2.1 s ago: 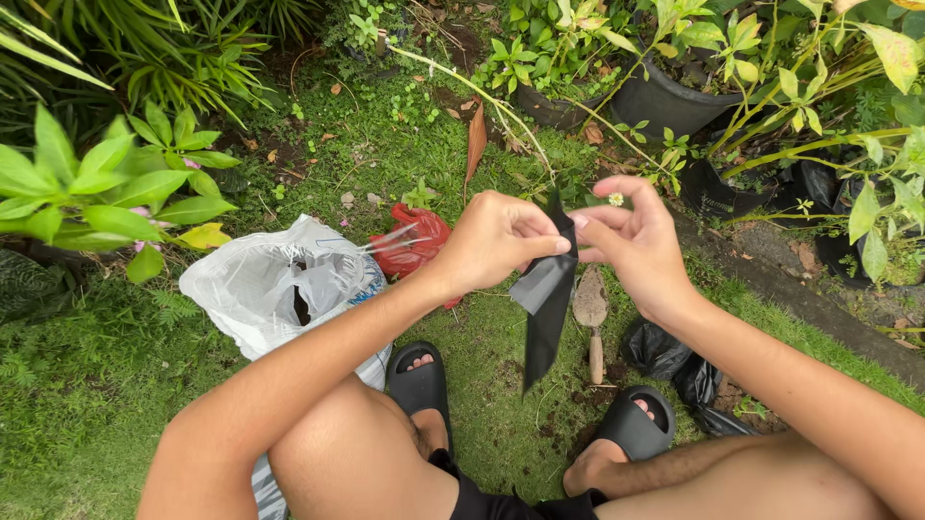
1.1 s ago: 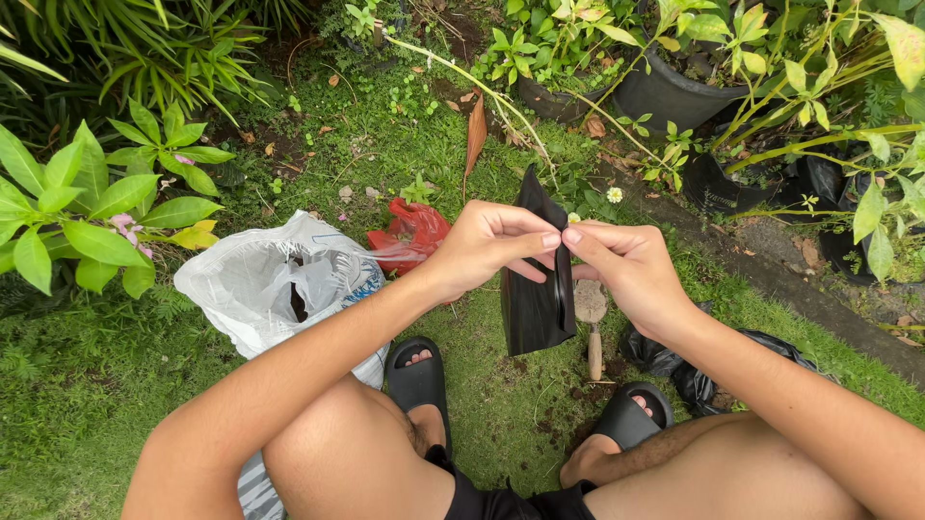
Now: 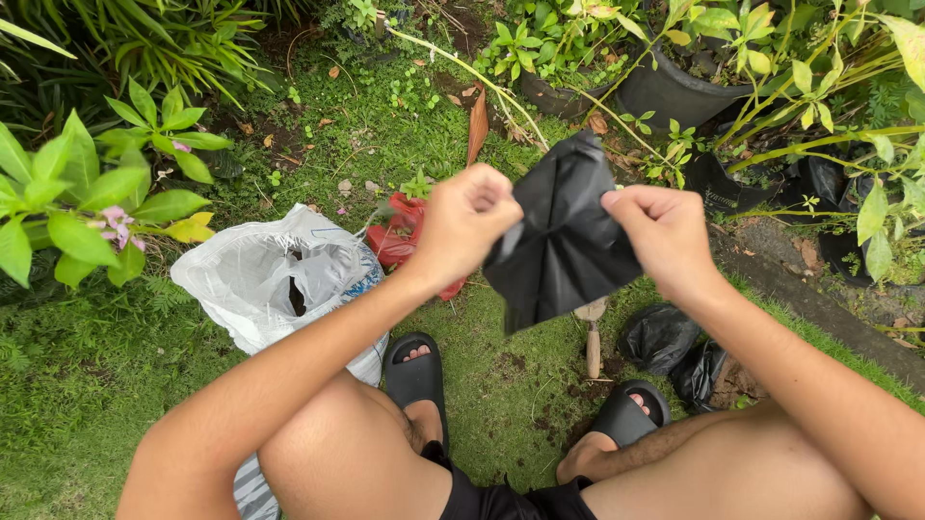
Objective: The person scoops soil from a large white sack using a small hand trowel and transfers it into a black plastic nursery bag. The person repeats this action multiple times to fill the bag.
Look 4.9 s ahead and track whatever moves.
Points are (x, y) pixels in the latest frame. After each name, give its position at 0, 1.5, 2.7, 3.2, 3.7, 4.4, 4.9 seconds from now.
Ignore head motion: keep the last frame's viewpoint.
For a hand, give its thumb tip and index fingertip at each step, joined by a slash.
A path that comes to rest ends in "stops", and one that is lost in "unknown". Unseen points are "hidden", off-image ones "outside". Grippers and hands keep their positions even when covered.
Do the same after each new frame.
black plastic nursery bag: (561, 238) (526, 171) (531, 222) (528, 244) (551, 256) (541, 273) (550, 277)
small hand trowel: (591, 316) (591, 316) (591, 316) (591, 316) (591, 316) (598, 289) (600, 267)
left hand: (515, 206)/(509, 203) (413, 203)/(414, 159) (441, 262)/(454, 162) (451, 260)/(476, 174) (493, 270)/(522, 198) (529, 295)/(563, 236) (492, 268)/(541, 202)
right hand: (609, 200)/(602, 212) (642, 232)/(626, 170) (611, 278)/(606, 171) (591, 283)/(570, 219) (606, 269)/(608, 264) (583, 331)/(598, 327) (579, 286)/(593, 309)

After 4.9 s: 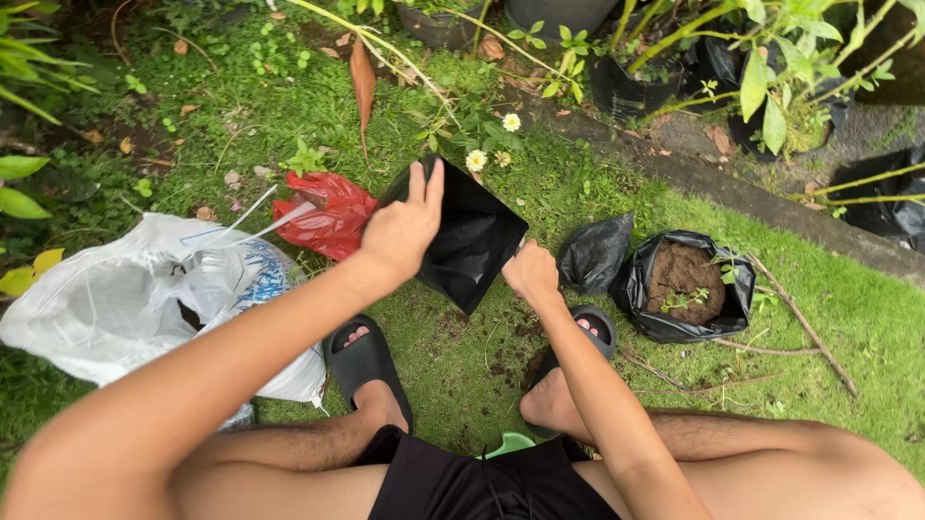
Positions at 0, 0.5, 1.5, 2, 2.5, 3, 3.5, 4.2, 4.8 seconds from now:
black plastic nursery bag: (462, 234) (425, 217) (167, 204) (90, 296) outside (47, 441) (93, 412) (100, 409) (103, 410)
small hand trowel: (513, 213) (486, 165) (190, 133) (196, 218) (107, 314) (183, 318) (168, 304) (179, 302) (179, 302)
left hand: (404, 239)/(432, 160) (360, 253)/(335, 143) (111, 277)/outside outside outside outside (43, 489)/outside (39, 472)/outside (40, 473)/outside
right hand: (503, 238)/(524, 258) (510, 196)/(532, 196) (343, 157)/(372, 152) (285, 207)/(308, 186) (236, 281)/(246, 252) (262, 271)/(269, 264) (242, 281)/(244, 277) (244, 282)/(254, 283) (245, 274)/(256, 277)

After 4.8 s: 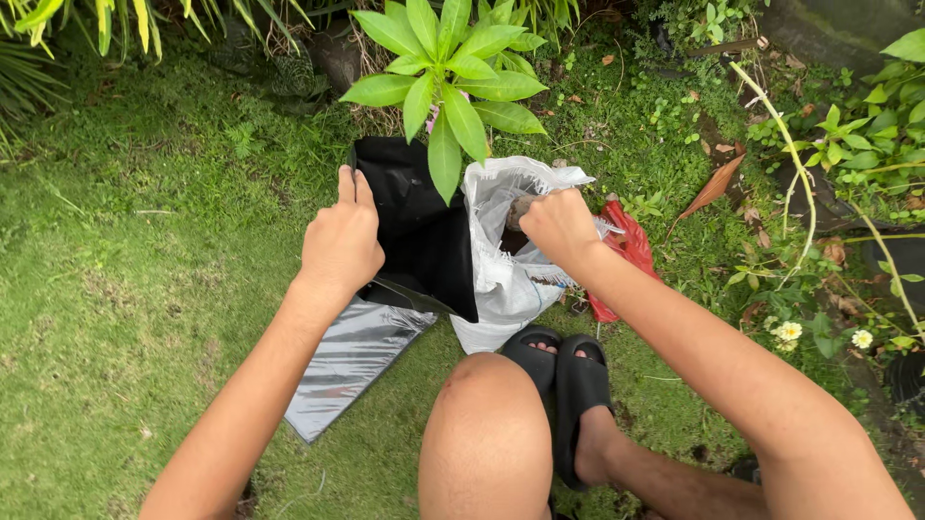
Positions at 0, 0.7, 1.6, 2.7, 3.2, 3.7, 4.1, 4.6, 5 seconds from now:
black plastic nursery bag: (416, 234) (435, 259) (429, 251) (427, 244) (427, 248) (432, 249) (431, 254) (436, 249) (437, 248)
small hand trowel: (520, 212) (554, 244) (533, 240) hidden hidden hidden hidden hidden (526, 254)
left hand: (356, 236)/(351, 173) (366, 270)/(352, 204) (360, 271)/(350, 203) (361, 270)/(362, 198) (360, 265)/(362, 195) (368, 267)/(369, 200) (369, 266)/(369, 201) (369, 272)/(371, 208) (371, 272)/(373, 208)
right hand: (546, 225)/(549, 233) (585, 255)/(587, 263) (565, 249)/(570, 253) (514, 237)/(518, 243) (522, 239)/(527, 242) (526, 241)/(527, 245) (528, 245)/(529, 247) (544, 254)/(547, 251) (546, 265)/(559, 254)

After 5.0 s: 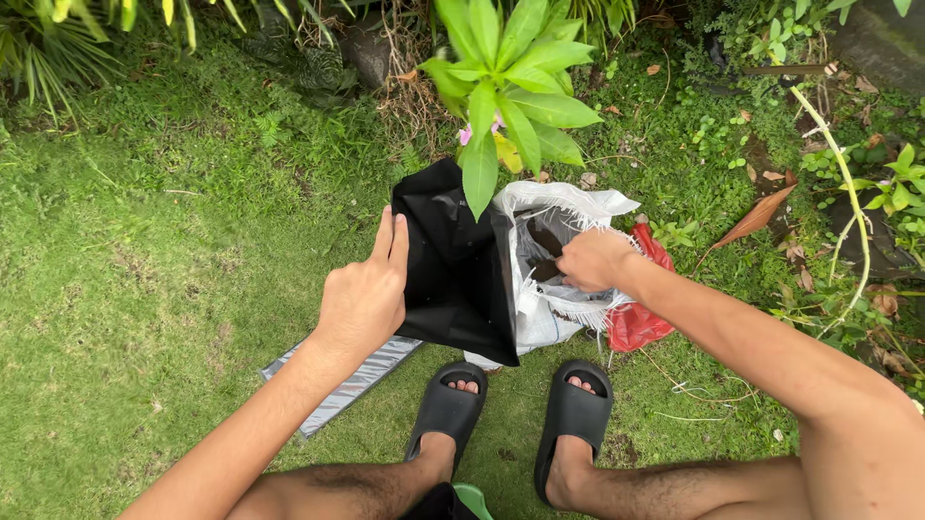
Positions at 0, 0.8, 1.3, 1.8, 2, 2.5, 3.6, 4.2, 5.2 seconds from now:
black plastic nursery bag: (455, 266) (455, 265) (422, 266) (435, 270) (438, 270) (437, 266) (442, 287) (437, 303) (436, 305)
small hand trowel: (546, 270) (557, 260) (561, 240) (568, 227) (568, 218) (573, 212) (513, 245) (445, 284) (529, 245)
left hand: (384, 284)/(392, 217) (380, 290)/(396, 215) (352, 278)/(365, 210) (371, 275)/(378, 213) (382, 271)/(383, 214) (380, 271)/(375, 209) (393, 287)/(395, 216) (401, 284)/(411, 215) (385, 298)/(391, 227)
right hand: (567, 284)/(581, 273) (590, 260)/(591, 255) (602, 236)/(624, 232) (612, 224)/(623, 211) (619, 217)/(635, 209) (628, 212)/(647, 210) (567, 242)/(590, 227) (483, 276)/(481, 258) (570, 234)/(559, 210)

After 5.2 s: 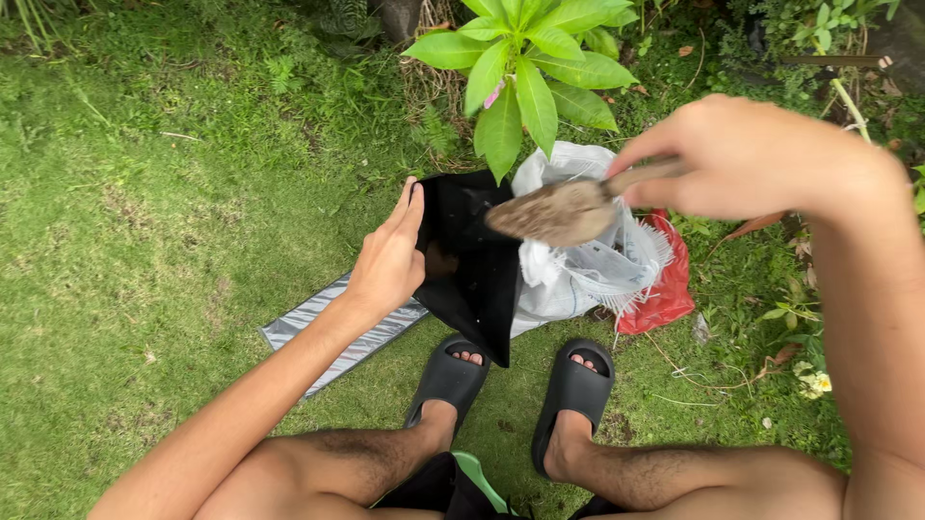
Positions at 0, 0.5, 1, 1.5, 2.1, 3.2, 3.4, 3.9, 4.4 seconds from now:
black plastic nursery bag: (465, 263) (469, 265) (466, 263) (477, 257) (483, 212) stops
small hand trowel: (567, 209) (591, 215) (622, 219) (580, 218) (569, 228) (588, 231) (595, 230) (576, 225) hidden
large white soil sack: (581, 253) (581, 253) (581, 253) (581, 253) (581, 253) (565, 243) (561, 248) stops
left hand: (403, 256)/(415, 183) (404, 261)/(418, 191) (408, 261)/(415, 194) (427, 248)/(434, 203) (551, 303)/(561, 286) (504, 273)/(499, 269) (497, 237)/(495, 238) (493, 223)/(490, 231) (494, 240)/(485, 244)
right hand: (613, 200)/(600, 176) (645, 204)/(622, 186) (675, 213)/(652, 198) (619, 218)/(620, 206) (599, 239)/(598, 236) (627, 260)/(627, 259) (632, 255)/(631, 253) (618, 261)/(618, 253) (595, 250)/(596, 247)

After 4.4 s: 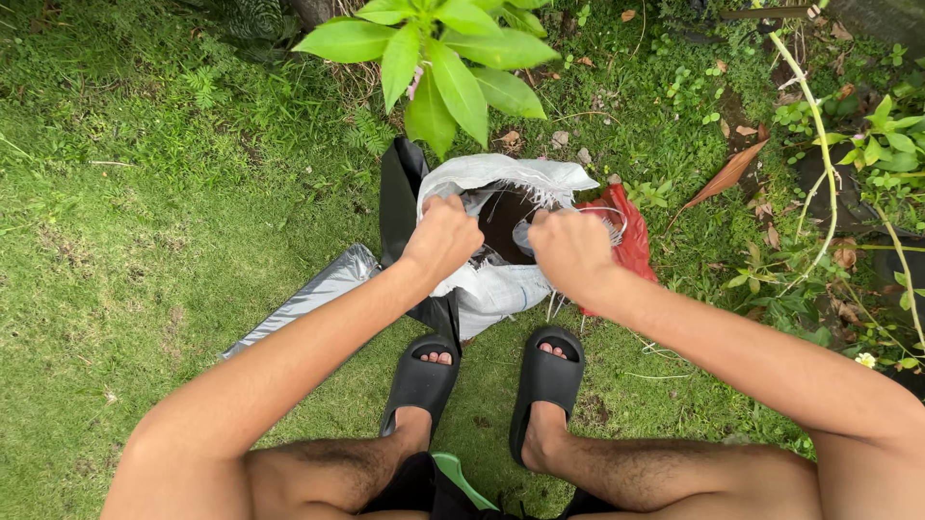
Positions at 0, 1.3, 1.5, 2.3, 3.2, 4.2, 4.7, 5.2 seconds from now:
left hand: (451, 237)/(443, 242) (453, 248)/(444, 249) (454, 250)/(445, 249) (452, 250)/(444, 249) (457, 250)/(453, 251) (477, 265)/(498, 243) (460, 268)/(459, 271) (466, 251)/(465, 249)
right hand: (550, 235)/(551, 232) (513, 233)/(516, 232) (514, 229)/(519, 226) (518, 229)/(517, 230) (530, 243)/(536, 237) (532, 260)/(549, 250) (537, 259)/(556, 253) (545, 242)/(560, 242)

